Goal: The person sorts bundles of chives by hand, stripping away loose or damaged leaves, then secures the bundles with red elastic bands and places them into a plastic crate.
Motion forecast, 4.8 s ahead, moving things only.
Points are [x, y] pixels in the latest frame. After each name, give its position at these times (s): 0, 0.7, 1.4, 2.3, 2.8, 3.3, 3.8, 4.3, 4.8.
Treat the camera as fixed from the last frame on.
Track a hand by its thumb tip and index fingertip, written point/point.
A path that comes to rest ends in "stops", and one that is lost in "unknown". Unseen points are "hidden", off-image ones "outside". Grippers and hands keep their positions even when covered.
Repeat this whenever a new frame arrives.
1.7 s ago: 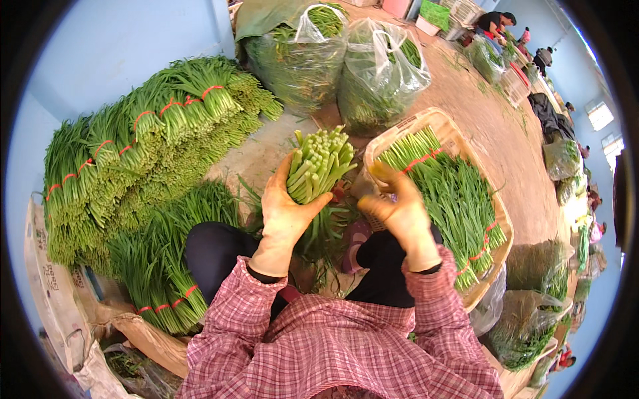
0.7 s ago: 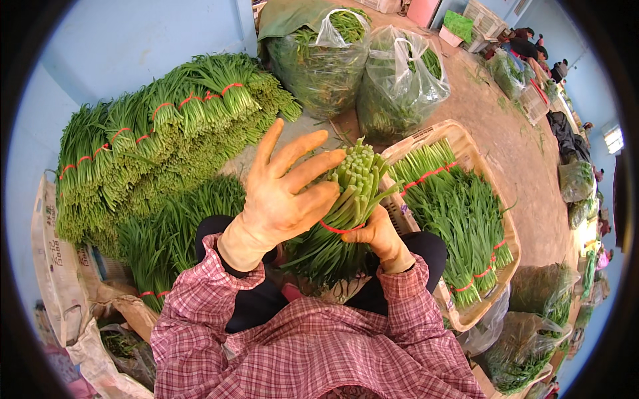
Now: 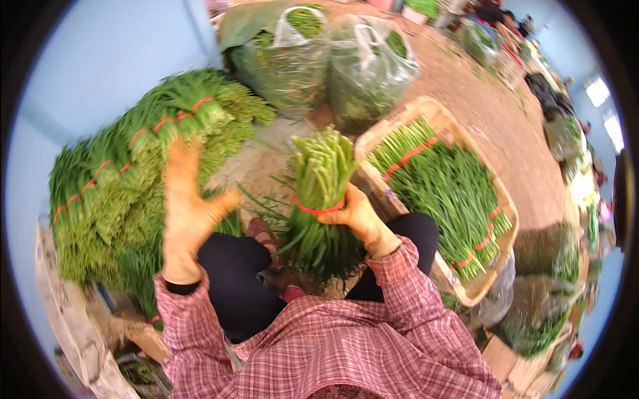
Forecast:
chive bundle with red band: [321, 204] [435, 196] [419, 238] [413, 241] [408, 256] [423, 249] stops
left hand: [230, 197]/[198, 138] [434, 198]/[479, 180] [427, 254]/[465, 239] [410, 232]/[447, 235] [396, 232]/[430, 236] [413, 240]/[448, 232] [402, 242]/[431, 233] [405, 240]/[435, 232] [399, 242]/[431, 234]
right hand: [321, 219]/[324, 180] [453, 233]/[458, 202] [452, 281]/[468, 255] [448, 283]/[462, 260] [439, 285]/[454, 263] [457, 262]/[469, 240] [480, 182]/[488, 175] [468, 179]/[475, 167] [427, 265]/[432, 240]

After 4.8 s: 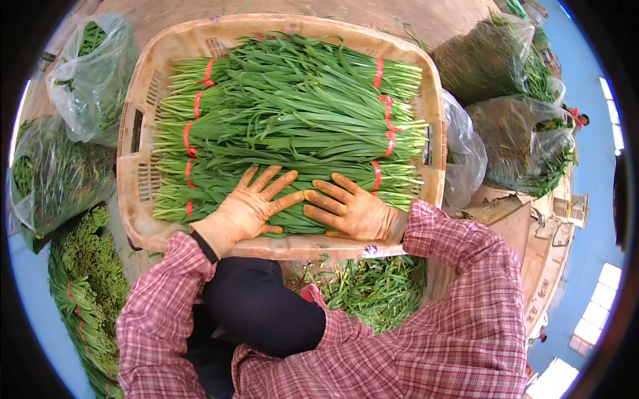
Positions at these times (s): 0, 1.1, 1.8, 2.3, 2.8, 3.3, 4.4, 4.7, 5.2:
left hand: [277, 232]/[303, 191] [194, 226]/[185, 192] [276, 189]/[277, 182] [281, 193]/[282, 182] [282, 183]/[279, 177] [195, 215]/[194, 177] [158, 371]/[147, 367] [233, 391]/[226, 393] [212, 326]/[215, 340]
right hand: [330, 232]/[307, 206] [288, 76]/[282, 46] [371, 210]/[362, 195] [365, 215]/[359, 200] [365, 215]/[362, 200] [364, 221]/[357, 196] [203, 78]/[203, 81] [196, 48]/[193, 54] [147, 253]/[147, 236]

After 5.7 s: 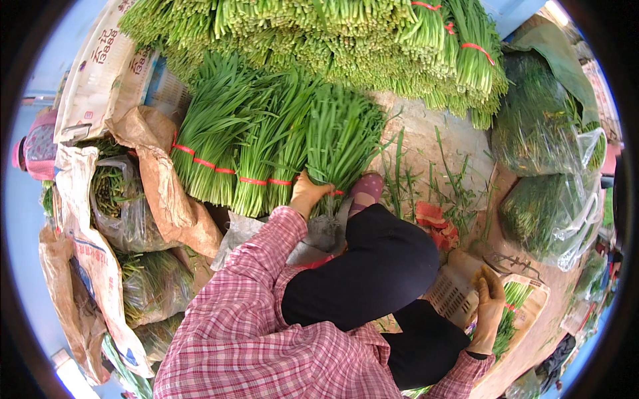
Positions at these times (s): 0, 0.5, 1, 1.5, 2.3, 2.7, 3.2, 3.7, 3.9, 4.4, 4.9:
chive bundle with red band: [337, 145] [365, 72] [348, 117] [236, 132] stops
chive bundle with red band: hidden hidden hidden [348, 147] [349, 147] [362, 151] [471, 116] [550, 238] [525, 221] [487, 246] [503, 262]
left hand: [334, 187]/[312, 174] [355, 144]/[348, 109] [332, 148]/[324, 122] [232, 155]/[228, 148] [341, 187]/[317, 177] [345, 170]/[342, 166] [447, 155]/[447, 137] [520, 261]/[532, 225] [514, 230]/[518, 211] [490, 195]/[498, 218] [511, 264]/[545, 209]
right hand: [483, 281]/[485, 271] [471, 264]/[476, 249] [471, 270]/[473, 254] [454, 264]/[456, 249] [448, 275]/[454, 256] [447, 277]/[455, 258] [485, 235]/[499, 213] [535, 262]/[542, 244] [537, 264]/[532, 242] [476, 267]/[528, 249] [489, 247]/[524, 239]

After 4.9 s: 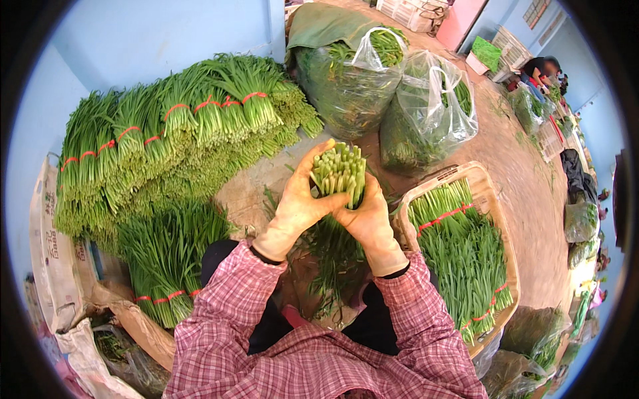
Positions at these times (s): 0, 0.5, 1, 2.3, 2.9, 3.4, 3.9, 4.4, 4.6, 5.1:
chive bundle with red band: [336, 199] [324, 232] [327, 233] [338, 236] [333, 234] [336, 236] [337, 224] [217, 196] [226, 186] [265, 188]
red cloth rag: hidden hidden hidden hidden hidden hidden hidden [330, 215] [336, 222] [273, 136]
left hand: [344, 194]/[327, 141] [320, 163]/[324, 153] [322, 168]/[323, 161] [313, 164]/[312, 154] [332, 176]/[324, 153] [315, 160]/[314, 146] [324, 185]/[312, 155] [183, 167]/[198, 151] [213, 174]/[212, 159] [278, 166]/[276, 150]
right hand: [327, 202]/[358, 168] [314, 208]/[335, 190] [315, 213]/[337, 194] [327, 213]/[351, 198] [321, 215]/[340, 188] [324, 216]/[344, 192] [331, 205]/[346, 185] [345, 213]/[347, 211] [344, 228]/[346, 225] [299, 164]/[291, 153]

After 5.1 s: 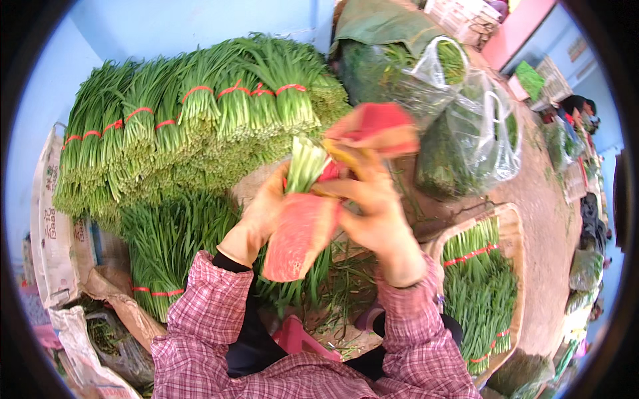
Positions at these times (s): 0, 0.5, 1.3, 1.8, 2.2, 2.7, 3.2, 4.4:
chive bundle with red band: [297, 214] [330, 262] [294, 223] [348, 193] [361, 187] [365, 196] [365, 217] [361, 238]
red cloth rag: [334, 185] [338, 182] [369, 178] hidden hidden hidden hidden hidden
left hand: [316, 190]/[314, 165] [361, 240]/[355, 189] [347, 235]/[340, 185] [342, 217]/[343, 179] [338, 223]/[326, 183] [356, 223]/[349, 200] [367, 240]/[363, 215] [353, 257]/[354, 237]
right hand: [344, 195]/[337, 182] [372, 164]/[368, 157] [384, 180]/[383, 173] [384, 210]/[339, 226] [377, 215]/[371, 198] [378, 213]/[377, 204] [386, 214]/[390, 198] [442, 217]/[437, 211]

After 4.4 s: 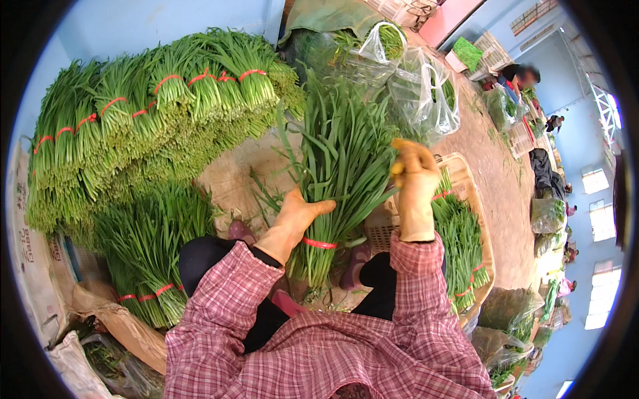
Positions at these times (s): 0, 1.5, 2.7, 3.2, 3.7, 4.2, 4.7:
chive bundle with red band: [334, 185] [325, 182] [326, 185] [323, 187] [322, 185] [339, 178] [348, 183]
left hand: [332, 202]/[328, 186] [311, 185]/[307, 178] [326, 193]/[323, 176] [321, 194]/[319, 180] [319, 188]/[314, 176] [327, 181]/[320, 173] [329, 177]/[330, 169]
right hand: [399, 151]/[394, 149] [338, 188]/[343, 177] [330, 186]/[334, 159] [332, 190]/[332, 168] [392, 163]/[388, 161] [360, 176]/[363, 169] [372, 166]/[371, 163]

